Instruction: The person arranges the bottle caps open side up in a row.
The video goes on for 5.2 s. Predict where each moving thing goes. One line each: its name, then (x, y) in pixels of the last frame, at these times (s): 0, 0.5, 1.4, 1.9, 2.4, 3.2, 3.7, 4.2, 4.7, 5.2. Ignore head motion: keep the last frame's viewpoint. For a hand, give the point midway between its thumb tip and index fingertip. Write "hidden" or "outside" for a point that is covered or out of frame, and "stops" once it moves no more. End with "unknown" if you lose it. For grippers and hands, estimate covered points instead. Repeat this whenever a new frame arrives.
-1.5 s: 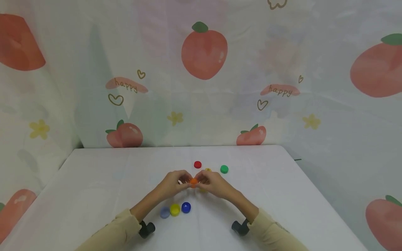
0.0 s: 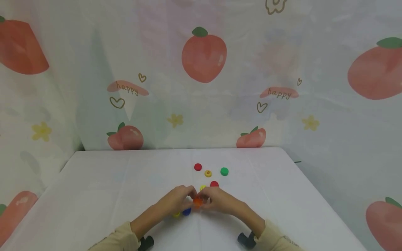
left hand: (203, 201) (204, 203) (204, 204) (204, 196) (205, 190) (210, 192) (210, 191) (210, 191) (209, 187) (208, 186)
right hand: (204, 202) (205, 207) (205, 207) (205, 200) (213, 192) (213, 191) (211, 192) (210, 193) (211, 189) (211, 187)

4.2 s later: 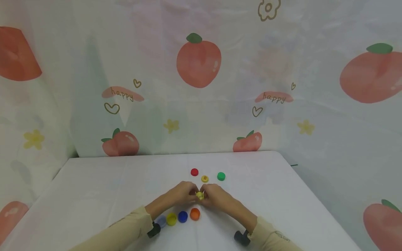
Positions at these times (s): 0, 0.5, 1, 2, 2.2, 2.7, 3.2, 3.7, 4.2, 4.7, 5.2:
pale yellow bottle cap: (200, 195) (199, 192) (200, 191) (204, 202) (205, 205) (206, 212) stops
left hand: (206, 196) (206, 193) (204, 191) (209, 199) (209, 201) (208, 205) (205, 205) (199, 195) (197, 179) (201, 174) (199, 171)
right hand: (207, 198) (208, 194) (208, 192) (211, 202) (211, 205) (212, 213) (212, 215) (210, 200) (209, 180) (205, 174) (202, 172)

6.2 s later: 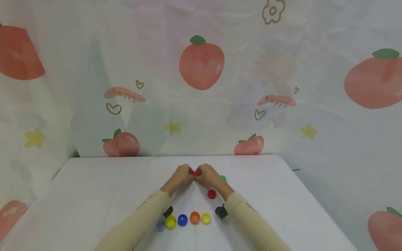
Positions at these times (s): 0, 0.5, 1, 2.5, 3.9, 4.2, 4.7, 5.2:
red bottle cap: (195, 174) (195, 173) (194, 174) (203, 190) (218, 215) stops
left hand: (201, 175) (199, 173) (199, 174) (210, 191) (213, 203) (211, 201) (209, 196) (209, 188)
right hand: (203, 176) (203, 175) (201, 175) (210, 188) (224, 217) (224, 217) (224, 207) (225, 193)

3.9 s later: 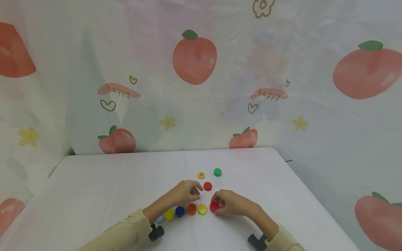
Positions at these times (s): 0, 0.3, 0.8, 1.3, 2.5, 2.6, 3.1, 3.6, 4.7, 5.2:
red bottle cap: (208, 186) (208, 186) (208, 186) (208, 186) (207, 185) (207, 185) (209, 183) (212, 181) (221, 192) (225, 203)
left hand: (209, 195) (206, 193) (204, 188) (205, 181) (212, 186) (212, 186) (215, 183) (219, 182) (223, 189) (215, 187)
right hand: (220, 207) (220, 208) (219, 198) (220, 185) (215, 187) (214, 187) (216, 185) (220, 183) (226, 191) (230, 204)

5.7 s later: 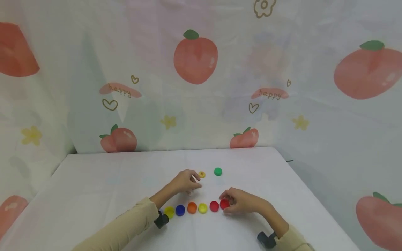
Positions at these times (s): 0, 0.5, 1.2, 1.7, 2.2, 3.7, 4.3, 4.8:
small golden yellow bottle cap: (202, 174) (202, 174) (202, 174) (201, 174) (202, 173) (202, 171) (206, 178) (212, 183)
left hand: (208, 183) (205, 178) (204, 175) (206, 174) (206, 174) (206, 171) (212, 178) (218, 184)
right hand: (229, 204) (226, 185) (213, 177) (211, 174) (209, 175) (209, 172) (214, 180) (218, 184)

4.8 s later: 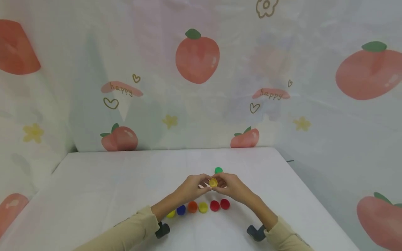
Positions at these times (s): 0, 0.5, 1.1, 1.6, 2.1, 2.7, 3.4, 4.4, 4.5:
small golden yellow bottle cap: (213, 183) (220, 189) (231, 196) (234, 200) (235, 202) stops
left hand: (219, 184) (222, 191) (220, 192) (219, 191) (217, 187) (213, 165) (218, 165) (224, 170) (224, 171)
right hand: (219, 184) (226, 191) (237, 196) (240, 201) (241, 202) (239, 178) (229, 170) (226, 171) (226, 172)

